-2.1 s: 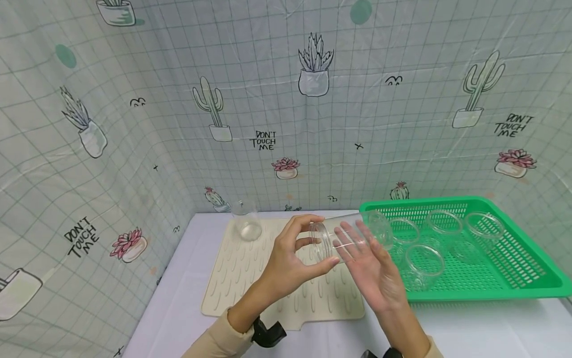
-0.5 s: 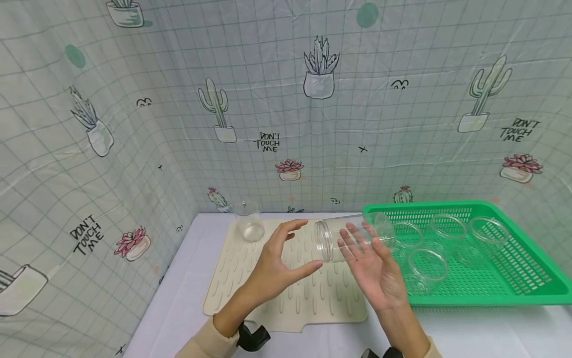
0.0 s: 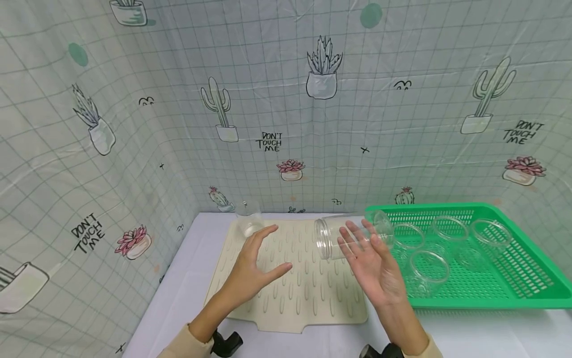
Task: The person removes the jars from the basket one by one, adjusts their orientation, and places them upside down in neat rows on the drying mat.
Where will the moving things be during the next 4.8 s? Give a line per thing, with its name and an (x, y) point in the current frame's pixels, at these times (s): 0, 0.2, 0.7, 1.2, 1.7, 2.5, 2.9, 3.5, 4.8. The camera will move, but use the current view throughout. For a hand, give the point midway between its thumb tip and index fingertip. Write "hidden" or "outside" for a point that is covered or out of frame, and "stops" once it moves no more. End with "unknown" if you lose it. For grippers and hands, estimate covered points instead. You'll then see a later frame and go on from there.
clear plastic jar: (354, 236) (351, 234) (345, 231) (332, 225) (317, 220) (300, 216) (294, 217) (286, 219) (283, 220)
left hand: (287, 244) (273, 244) (251, 251) (248, 261) (251, 269) stops
right hand: (367, 223) (365, 222) (357, 222) (343, 213) (331, 207) (311, 203) (298, 204) (286, 208) (281, 211)

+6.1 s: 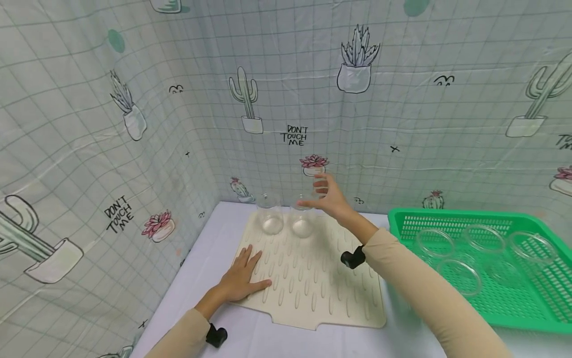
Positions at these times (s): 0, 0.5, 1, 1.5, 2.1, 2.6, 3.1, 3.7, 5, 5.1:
right hand: (309, 188) (329, 175) (380, 171) (428, 193) (466, 234) (473, 257) (467, 270) (458, 272) (448, 279) (447, 278)

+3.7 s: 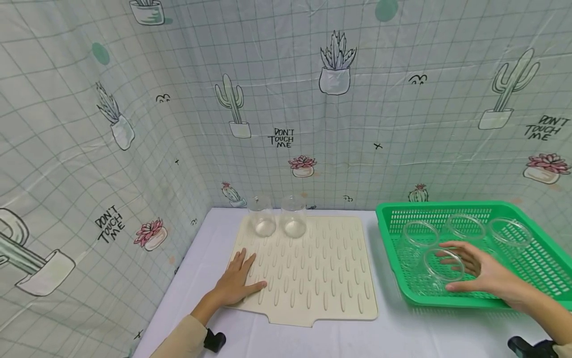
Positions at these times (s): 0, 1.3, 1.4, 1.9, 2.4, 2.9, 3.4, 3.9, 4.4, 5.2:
clear plastic jar: (439, 272) (441, 272) (441, 272) (448, 265) (464, 257) (471, 251) (474, 248) (464, 245) (431, 245) (381, 250)
right hand: (442, 260) (433, 268) (432, 267) (441, 258) (455, 249) (464, 242) (465, 239) (456, 234) (421, 235) (371, 250)

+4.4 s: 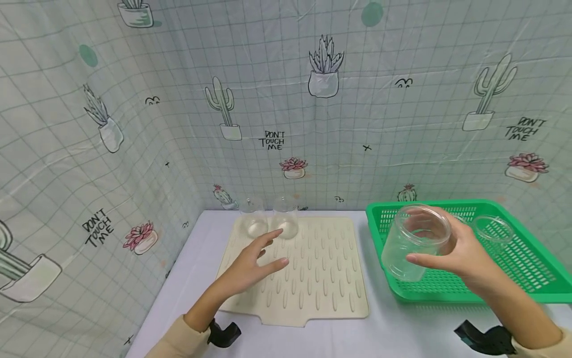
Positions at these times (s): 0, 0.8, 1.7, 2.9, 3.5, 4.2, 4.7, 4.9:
clear plastic jar: (416, 243) (369, 248) (349, 262) (342, 257) (345, 249) stops
left hand: (287, 243) (328, 250) (346, 259) (341, 254) (328, 247) (323, 244) stops
right hand: (407, 233) (360, 248) (346, 261) (340, 257) (364, 237) stops

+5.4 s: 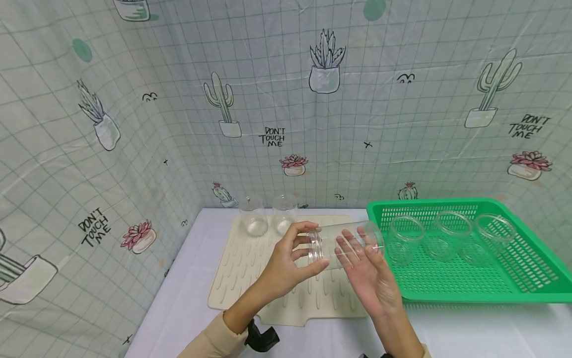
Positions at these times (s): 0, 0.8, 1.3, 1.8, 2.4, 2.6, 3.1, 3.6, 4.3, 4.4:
clear plastic jar: (346, 245) (349, 240) (350, 233) (348, 229) (343, 223) (342, 221) (340, 218) (336, 214) (332, 214) (332, 214)
left hand: (324, 241) (312, 243) (289, 250) (272, 254) (260, 258) (259, 261) (258, 266) (258, 269) unknown
right hand: (363, 233) (365, 227) (367, 220) (364, 214) (357, 207) (357, 204) (354, 203) (352, 196) (344, 196) (343, 196)

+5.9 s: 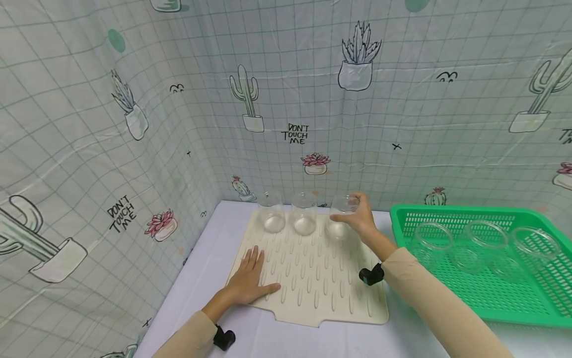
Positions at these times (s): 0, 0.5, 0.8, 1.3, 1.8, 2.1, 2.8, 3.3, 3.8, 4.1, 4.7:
right hand: (342, 204) (339, 204) (340, 203) (339, 204) (339, 202) (338, 203) (339, 201) (344, 192) (358, 184) (372, 181) (419, 178)

